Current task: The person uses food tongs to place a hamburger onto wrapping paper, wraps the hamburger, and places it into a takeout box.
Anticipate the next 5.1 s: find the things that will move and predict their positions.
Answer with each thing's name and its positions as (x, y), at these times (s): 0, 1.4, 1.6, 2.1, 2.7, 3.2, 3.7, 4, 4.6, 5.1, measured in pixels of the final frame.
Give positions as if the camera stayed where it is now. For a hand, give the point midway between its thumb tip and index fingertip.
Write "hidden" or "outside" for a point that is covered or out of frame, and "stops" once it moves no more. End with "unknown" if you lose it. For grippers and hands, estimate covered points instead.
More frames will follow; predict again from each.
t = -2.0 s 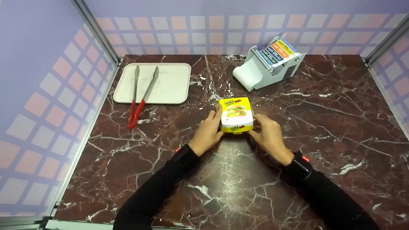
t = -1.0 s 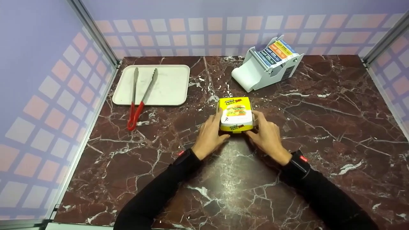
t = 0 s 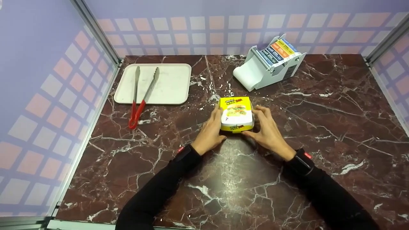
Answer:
left hand: (222, 120) (226, 110) (227, 110) (228, 110) (229, 111) (229, 111) (229, 111) (229, 110) (227, 109) (226, 108)
right hand: (245, 119) (245, 111) (244, 108) stops

